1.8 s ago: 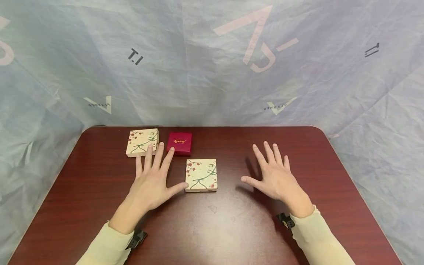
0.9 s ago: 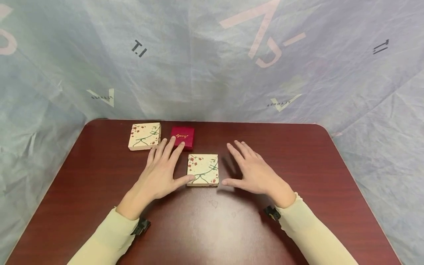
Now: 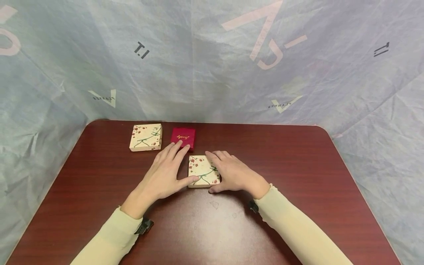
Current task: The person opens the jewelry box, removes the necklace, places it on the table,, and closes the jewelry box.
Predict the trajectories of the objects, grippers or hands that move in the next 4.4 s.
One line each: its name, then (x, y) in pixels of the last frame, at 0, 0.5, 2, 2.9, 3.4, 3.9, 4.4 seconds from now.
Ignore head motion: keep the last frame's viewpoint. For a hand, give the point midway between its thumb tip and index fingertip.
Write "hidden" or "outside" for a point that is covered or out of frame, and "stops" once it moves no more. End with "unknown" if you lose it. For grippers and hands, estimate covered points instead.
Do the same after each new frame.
cream floral box lid: (204, 171) (206, 169) (216, 163) stops
left hand: (193, 161) (192, 162) (206, 163) stops
right hand: (208, 171) (211, 170) (221, 165) stops

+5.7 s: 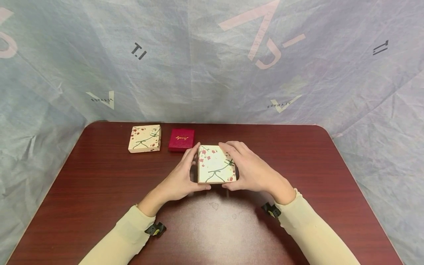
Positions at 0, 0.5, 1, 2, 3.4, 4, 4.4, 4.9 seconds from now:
cream floral box lid: (217, 163) (218, 164) (230, 163) (266, 170) (286, 188) stops
tan jewelry box base: hidden hidden (210, 168) (212, 176) (213, 186) stops
black foam insert: hidden hidden (204, 168) (212, 176) (213, 185) stops
silver necklace: hidden hidden (206, 166) (212, 175) (213, 185) stops
left hand: (206, 164) (205, 167) (202, 169) (203, 177) (205, 186) stops
right hand: (222, 165) (223, 165) (235, 164) (270, 172) (291, 191) (290, 190) (286, 187) (258, 175)

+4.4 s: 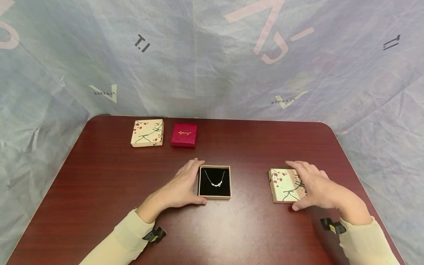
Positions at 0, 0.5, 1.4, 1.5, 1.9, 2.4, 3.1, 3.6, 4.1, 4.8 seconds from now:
black foam insert: (215, 182) (215, 182) (215, 182) (215, 182) (215, 182) (215, 181) (215, 181) (215, 181) (215, 177) (216, 169)
silver necklace: (215, 181) (215, 181) (215, 181) (215, 181) (215, 181) (215, 182) (215, 183) (215, 183) (215, 178) (217, 170)
right hand: (289, 185) (261, 172) (227, 175) (228, 175) (229, 176) (230, 176) (226, 171) (224, 171) (224, 166) (227, 158)

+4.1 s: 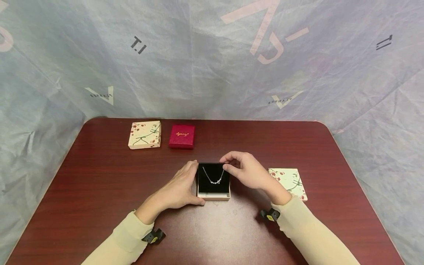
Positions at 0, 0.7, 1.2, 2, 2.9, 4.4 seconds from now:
black foam insert: (214, 177) (215, 170) stops
silver necklace: (214, 178) (215, 170) (216, 168) (214, 170) (211, 167) (210, 162)
left hand: (203, 183) (204, 182) (204, 168) (205, 174) stops
right hand: (222, 166) (225, 158) (225, 156) (224, 154) (216, 171) (215, 161)

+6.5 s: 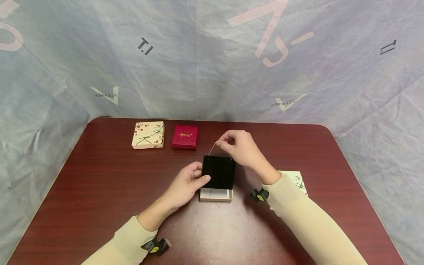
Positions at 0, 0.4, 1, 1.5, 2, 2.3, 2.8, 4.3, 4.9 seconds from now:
silver necklace: (215, 145) (220, 145) (223, 146) (230, 148) (233, 148) (233, 148) (232, 149) (235, 150) (242, 152)
right hand: (219, 144) (223, 145) (228, 146) (233, 144) (237, 144) (236, 145) (235, 145) (239, 145) (250, 143)

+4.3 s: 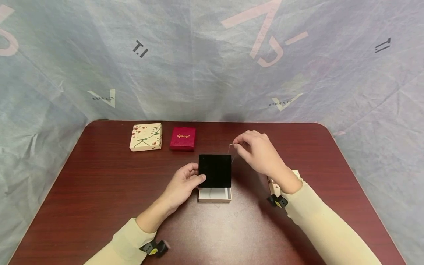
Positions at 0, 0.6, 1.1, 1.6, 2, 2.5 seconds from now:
silver necklace: (232, 151) (239, 153) (248, 145) (254, 139) (263, 131) (253, 115)
right hand: (236, 146) (246, 143) (261, 130) (271, 117) (273, 108) (266, 88)

